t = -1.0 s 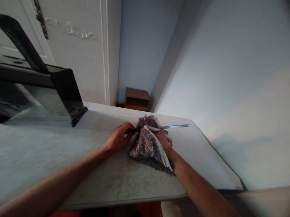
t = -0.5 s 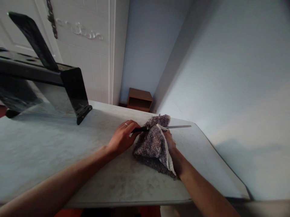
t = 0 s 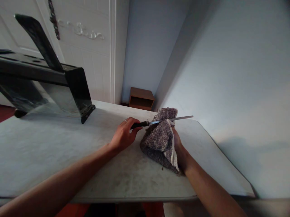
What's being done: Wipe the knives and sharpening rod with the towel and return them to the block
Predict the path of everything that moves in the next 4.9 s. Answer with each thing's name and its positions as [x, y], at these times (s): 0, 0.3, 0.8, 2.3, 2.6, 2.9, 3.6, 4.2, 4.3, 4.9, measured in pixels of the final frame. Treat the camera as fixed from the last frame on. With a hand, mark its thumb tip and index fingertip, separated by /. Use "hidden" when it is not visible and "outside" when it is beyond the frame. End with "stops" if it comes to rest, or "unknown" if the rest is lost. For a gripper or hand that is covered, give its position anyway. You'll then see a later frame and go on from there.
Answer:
black-handled steel sharpening rod: [162, 121] [161, 120] [154, 121] [153, 106] [169, 114] [173, 125] [169, 119] [169, 118] [167, 116] [171, 124]
left hand: [140, 127]/[139, 125] [140, 126]/[138, 124] [134, 121]/[134, 120] [137, 121]/[135, 127] [144, 127]/[141, 130] [145, 131]/[142, 132] [144, 127]/[139, 135] [143, 126]/[140, 132] [142, 126]/[139, 131] [142, 130]/[141, 127]

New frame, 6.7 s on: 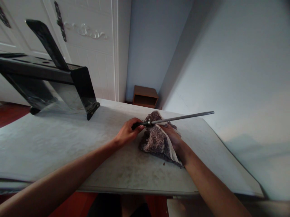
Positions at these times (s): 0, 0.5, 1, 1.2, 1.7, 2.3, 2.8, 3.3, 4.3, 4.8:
black-handled steel sharpening rod: [172, 119] [173, 120] [175, 118] [176, 117] [174, 111] [174, 113] [175, 122] [177, 125] [175, 122] [169, 118]
left hand: [144, 126]/[142, 127] [146, 129]/[142, 126] [149, 129]/[147, 131] [149, 128]/[146, 131] [147, 126]/[142, 131] [148, 126]/[142, 131] [146, 129]/[143, 132] [147, 131]/[143, 134] [147, 132]/[145, 123] [148, 130]/[147, 128]

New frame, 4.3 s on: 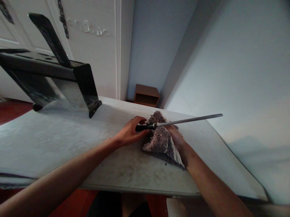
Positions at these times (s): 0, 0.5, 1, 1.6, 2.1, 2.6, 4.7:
black-handled steel sharpening rod: [179, 122] [172, 117] [167, 113] [165, 113] [161, 112] [161, 111] [165, 103]
left hand: [149, 131]/[147, 122] [151, 129]/[149, 128] [151, 127]/[150, 126] [145, 118]/[147, 124] [145, 121]/[149, 124] [145, 126]/[150, 119] [150, 129]/[152, 117]

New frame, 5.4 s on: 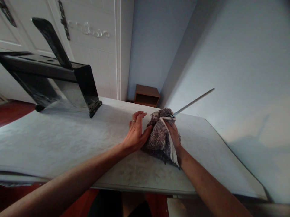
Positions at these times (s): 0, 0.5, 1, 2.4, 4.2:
black-handled steel sharpening rod: [183, 109] [178, 108] [173, 106] [174, 109] [163, 109]
left hand: [149, 127]/[148, 114] [151, 127]/[153, 124] [156, 135]/[153, 126] [146, 133]/[144, 131] [142, 129]/[145, 128]

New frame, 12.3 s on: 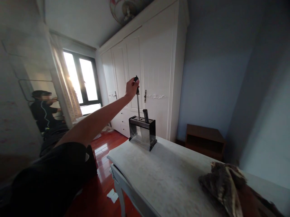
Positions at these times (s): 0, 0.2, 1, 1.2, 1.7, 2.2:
left hand: [139, 80]/[139, 82] [138, 81]/[139, 82] [140, 84]/[141, 84] [140, 84]/[141, 85] [141, 85]/[142, 85] [142, 93]/[142, 94]

